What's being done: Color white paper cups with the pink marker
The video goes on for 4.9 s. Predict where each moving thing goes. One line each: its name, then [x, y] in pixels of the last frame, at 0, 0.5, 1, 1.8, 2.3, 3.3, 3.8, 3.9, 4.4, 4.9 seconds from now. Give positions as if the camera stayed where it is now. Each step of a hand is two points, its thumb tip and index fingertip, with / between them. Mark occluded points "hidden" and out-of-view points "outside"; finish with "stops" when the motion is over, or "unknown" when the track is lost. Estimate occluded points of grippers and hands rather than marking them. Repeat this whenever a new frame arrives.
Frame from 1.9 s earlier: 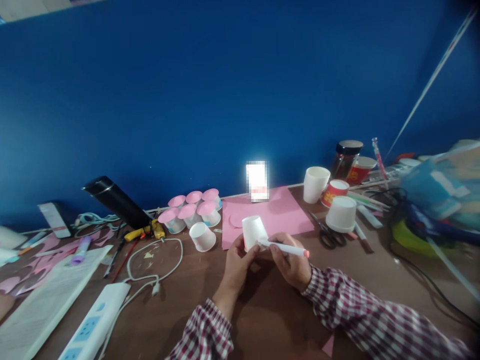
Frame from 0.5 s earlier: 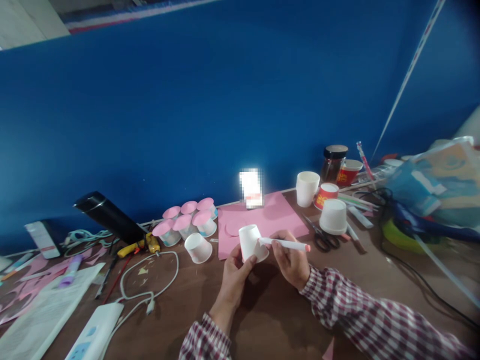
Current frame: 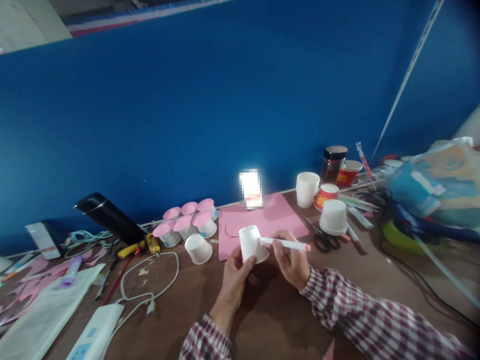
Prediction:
pink marker with white barrel: [286, 244] [284, 257] [285, 245] [285, 245] [285, 245] [286, 244] [285, 244] [284, 244] [283, 253] [282, 255]
right hand: [274, 242]/[272, 243] [271, 252]/[266, 252] [274, 243]/[271, 240] [273, 242]/[270, 241] [273, 242]/[270, 241] [273, 242]/[270, 241] [274, 241]/[270, 241] [273, 242]/[270, 242] [272, 249]/[268, 247] [270, 251]/[266, 248]

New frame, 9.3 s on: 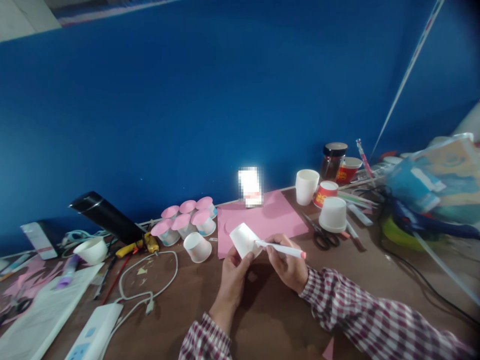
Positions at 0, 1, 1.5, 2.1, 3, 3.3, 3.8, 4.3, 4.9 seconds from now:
left hand: [252, 253]/[251, 242] [252, 252]/[251, 242] [251, 250]/[252, 242] [250, 250]/[252, 243] [256, 251]/[255, 244] [256, 251]/[255, 242] [259, 252]/[255, 243] stops

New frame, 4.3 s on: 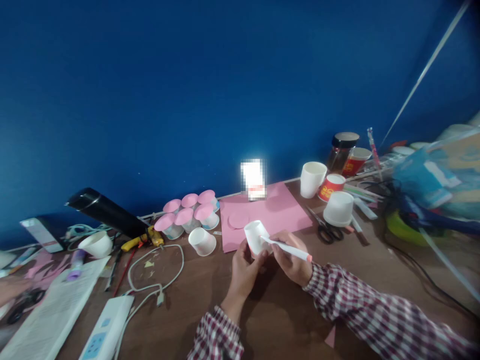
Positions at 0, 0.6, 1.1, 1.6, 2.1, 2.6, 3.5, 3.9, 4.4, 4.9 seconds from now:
pink marker with white barrel: [287, 248] [287, 247] [286, 248] [287, 247] [288, 246] [291, 245] [290, 245] [290, 243] [289, 245] [292, 239]
right hand: [275, 243]/[271, 243] [274, 243]/[271, 242] [273, 244]/[269, 242] [274, 243]/[270, 242] [274, 242]/[271, 242] [276, 240]/[274, 241] [276, 240]/[273, 241] [277, 239]/[273, 239] [276, 241]/[272, 242] [280, 235]/[276, 231]

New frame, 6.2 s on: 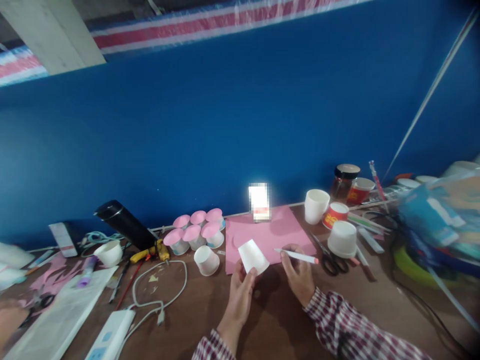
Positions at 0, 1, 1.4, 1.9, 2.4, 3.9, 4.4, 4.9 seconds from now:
pink marker with white barrel: [297, 255] [293, 253] [293, 254] [293, 255] [292, 254] [292, 262] [290, 261] [295, 271]
right hand: [283, 250]/[283, 252] [279, 250]/[279, 253] [279, 251]/[279, 252] [279, 251]/[279, 253] [279, 251]/[279, 253] [277, 258]/[277, 257] [275, 256]/[274, 253] [277, 265]/[276, 261]

